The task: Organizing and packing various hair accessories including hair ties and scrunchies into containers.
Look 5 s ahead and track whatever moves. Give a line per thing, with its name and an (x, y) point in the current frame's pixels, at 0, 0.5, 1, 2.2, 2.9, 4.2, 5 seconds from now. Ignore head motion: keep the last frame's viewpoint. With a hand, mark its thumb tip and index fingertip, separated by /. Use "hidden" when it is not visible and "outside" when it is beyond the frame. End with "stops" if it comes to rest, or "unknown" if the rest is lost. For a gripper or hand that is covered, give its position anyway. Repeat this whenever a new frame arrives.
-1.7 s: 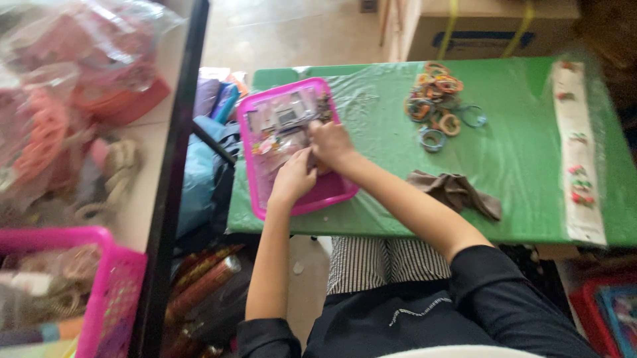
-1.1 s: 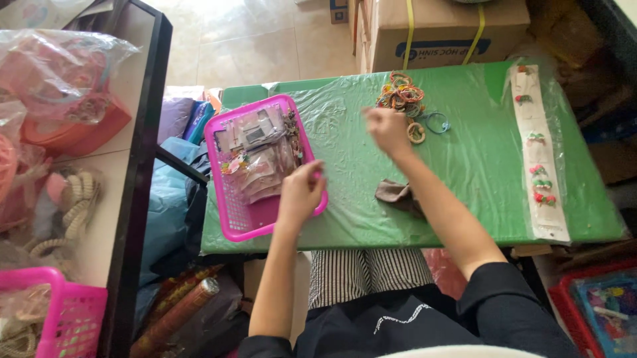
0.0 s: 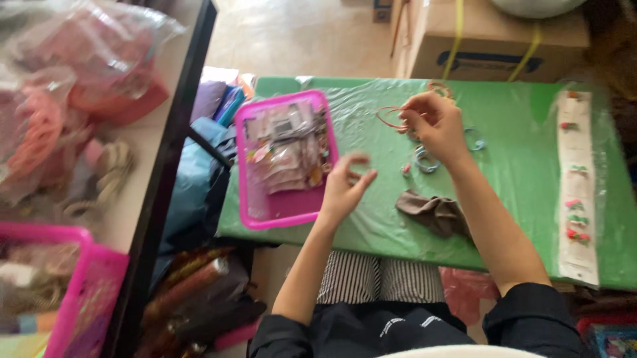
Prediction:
thin red hair tie: (394, 117) (317, 172) (285, 188) (271, 201) stops
small hair tie with pink charm: (407, 174) (360, 179) (314, 183) (297, 207) stops
thin blue hair tie: (474, 140) (474, 140) (474, 140) (474, 140) (395, 177) (387, 166) (376, 160)
bundle of colorful hair ties: (427, 113) (427, 113) (427, 113) (427, 113) (427, 113) (424, 129) (440, 133)
left hand: (374, 172)/(366, 158) (323, 179)/(328, 185) (287, 195)/(286, 190) (417, 171)/(415, 163) (388, 170)/(394, 178) (393, 180)/(395, 175) (388, 182)/(389, 173)
right hand: (406, 112)/(409, 106) (371, 179)/(380, 164) (324, 185)/(324, 178) (422, 130)/(427, 124) (427, 124)/(432, 113) (434, 118)/(440, 112) (445, 109)/(455, 102)

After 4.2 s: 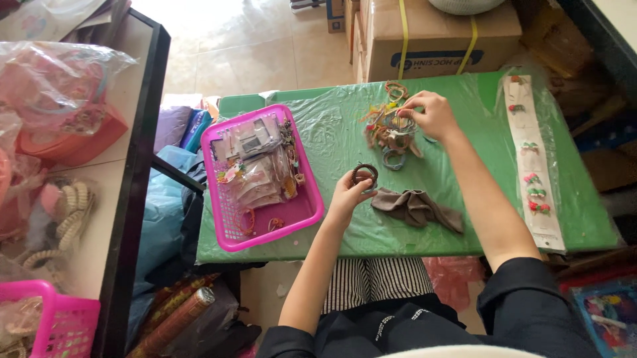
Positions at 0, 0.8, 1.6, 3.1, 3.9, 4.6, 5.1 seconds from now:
thick dark brown hair tie: (365, 176) (360, 178) (360, 204) (254, 200) hidden hidden hidden
thick taupe hair tie: hidden (356, 142) (354, 157) hidden hidden hidden hidden
thin yellow hair tie: hidden hidden (354, 114) (354, 114) (354, 114) (357, 115) (380, 117)
bundle of colorful hair ties: (391, 127) (407, 129) (418, 129) stops
left hand: (368, 181)/(370, 175) (365, 183)/(364, 174) (361, 212)/(363, 198) (248, 207)/(248, 194) (374, 150)/(376, 142) (358, 128)/(353, 123) (380, 116)/(377, 111)
right hand: (399, 115)/(404, 108) (408, 105)/(416, 98) (351, 171)/(355, 161) (262, 207)/(259, 199) (395, 85)/(389, 80) (404, 83)/(405, 80) (409, 90)/(407, 90)

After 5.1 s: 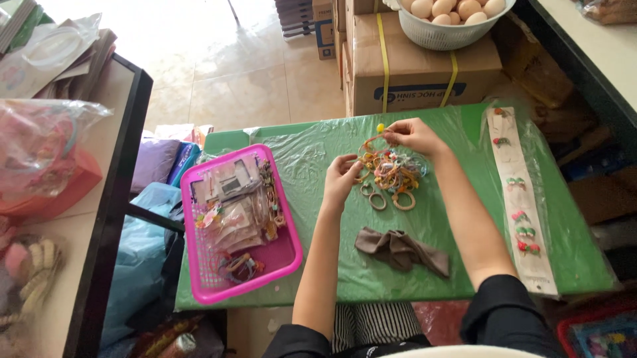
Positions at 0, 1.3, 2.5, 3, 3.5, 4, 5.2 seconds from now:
thick beige hair tie: (403, 200) (403, 200) (403, 200) (387, 213) (368, 229) (346, 248) hidden
grey-green hair tie: (377, 201) (377, 201) (372, 224) (364, 218) (350, 220) (345, 245) hidden
orange beaded hair tie: (376, 142) (224, 267) (236, 276) (236, 276) (236, 276) (236, 276) hidden
left hand: (358, 163)/(356, 157) (223, 266)/(226, 256) (367, 229)/(369, 225) (350, 228)/(357, 224) (345, 234)/(349, 228) (341, 258)/(344, 253) (228, 268)/(227, 269)
right hand: (387, 136)/(386, 134) (235, 272)/(230, 268) (380, 235)/(376, 226) (371, 233)/(373, 227) (366, 205)/(370, 195) (346, 221)/(341, 228) (246, 274)/(238, 271)

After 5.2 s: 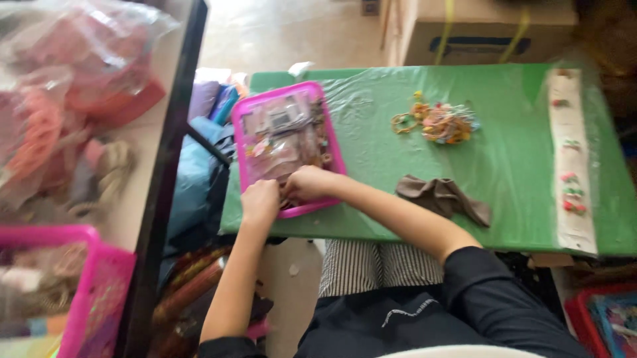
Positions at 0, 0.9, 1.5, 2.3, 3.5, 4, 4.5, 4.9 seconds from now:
yellow hair tie with green beads: (403, 123) (395, 154) (386, 164) (392, 175) (395, 167) hidden hidden hidden
tan hair tie with yellow bead: hidden hidden (417, 126) (418, 125) (419, 146) (395, 166) (389, 169) (344, 170)
tan hair tie with yellow charm: hidden hidden hidden hidden (408, 136) (408, 137) (397, 146) (388, 174)
left hand: (276, 193)/(273, 195) (395, 160)/(397, 163) (378, 155)/(386, 160) (399, 176)/(398, 172) (397, 170)/(399, 162) (392, 170)/(393, 168) (384, 175)/(386, 171) (343, 181)/(343, 173)
right hand: (293, 198)/(284, 197) (401, 158)/(405, 156) (404, 183)/(398, 171) (412, 138)/(417, 126) (431, 138)/(435, 132) (412, 135)/(411, 131) (399, 155)/(403, 153) (400, 181)/(395, 172)

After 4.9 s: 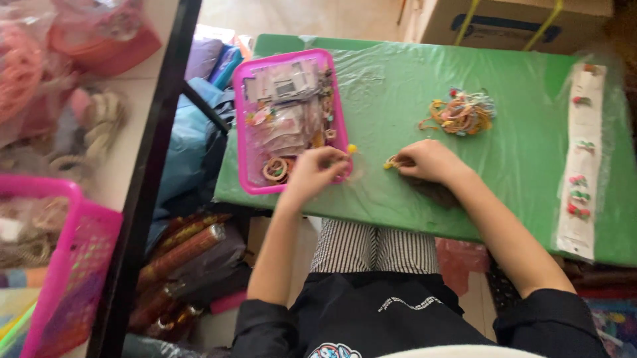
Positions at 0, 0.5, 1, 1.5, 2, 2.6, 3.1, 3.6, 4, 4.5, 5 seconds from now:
bundle of colorful hair ties: (463, 112) (463, 112) (463, 112) (463, 112) (481, 128) (485, 149) (509, 142) stops
tan hair tie with yellow charm: (392, 163) (331, 154) (275, 162) hidden hidden hidden hidden hidden hidden hidden hidden
orange elastic cord: hidden hidden hidden hidden (435, 121) (435, 121) (429, 106) (386, 157) (318, 145) hidden hidden
left hand: (345, 165)/(346, 158) (277, 169)/(275, 162) (263, 169)/(267, 157) (300, 164)/(292, 152) (421, 181)/(422, 174) (419, 167)/(421, 164) (406, 168)/(408, 162) (378, 148)/(377, 134) (273, 152)/(271, 144) (280, 158)/(281, 148) (270, 153)/(268, 144)
right hand: (403, 172)/(399, 162) (344, 150)/(337, 143) (275, 163)/(272, 158) (358, 124)/(351, 114) (488, 130)/(487, 117) (472, 138)/(468, 122) (446, 106)/(445, 104) (400, 138)/(393, 139) (321, 148)/(320, 142) (296, 176)/(295, 169) (288, 183)/(288, 175)

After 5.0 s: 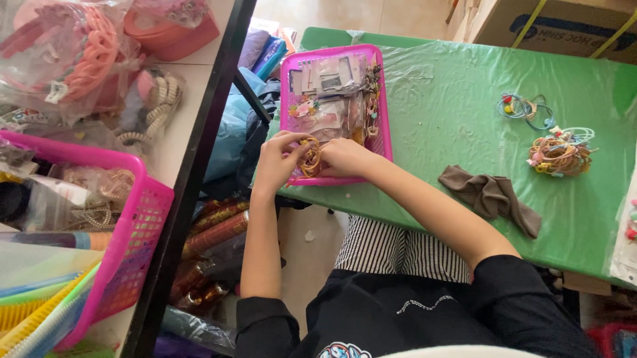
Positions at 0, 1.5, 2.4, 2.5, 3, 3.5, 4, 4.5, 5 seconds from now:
dark hair tie with red bead: (512, 103) (500, 129) (452, 148) (451, 152) (436, 157) (439, 168) (433, 184) (425, 189) (435, 184)
pale hair tie with yellow bead: (514, 108) hidden (497, 118) (494, 124) (449, 154) (461, 180) (452, 193) (440, 195) (448, 190)
thin olive elastic cord: hidden hidden hidden hidden hidden hidden hidden (440, 89) (419, 117)
left hand: (310, 145)/(308, 136) (475, 164)/(475, 150) (446, 155)/(450, 160) (443, 156)/(450, 162) (442, 160)/(445, 163) (443, 178)/(449, 181) (438, 194)/(438, 200) (432, 200)/(432, 203) (440, 194)/(444, 191)
right hand: (323, 176)/(324, 169) (508, 127)/(509, 123) (493, 129)/(496, 124) (493, 133)/(489, 131) (489, 134)/(488, 128) (453, 178)/(430, 160) (490, 111)/(485, 111) (437, 103)/(434, 93) (505, 126)/(519, 116)

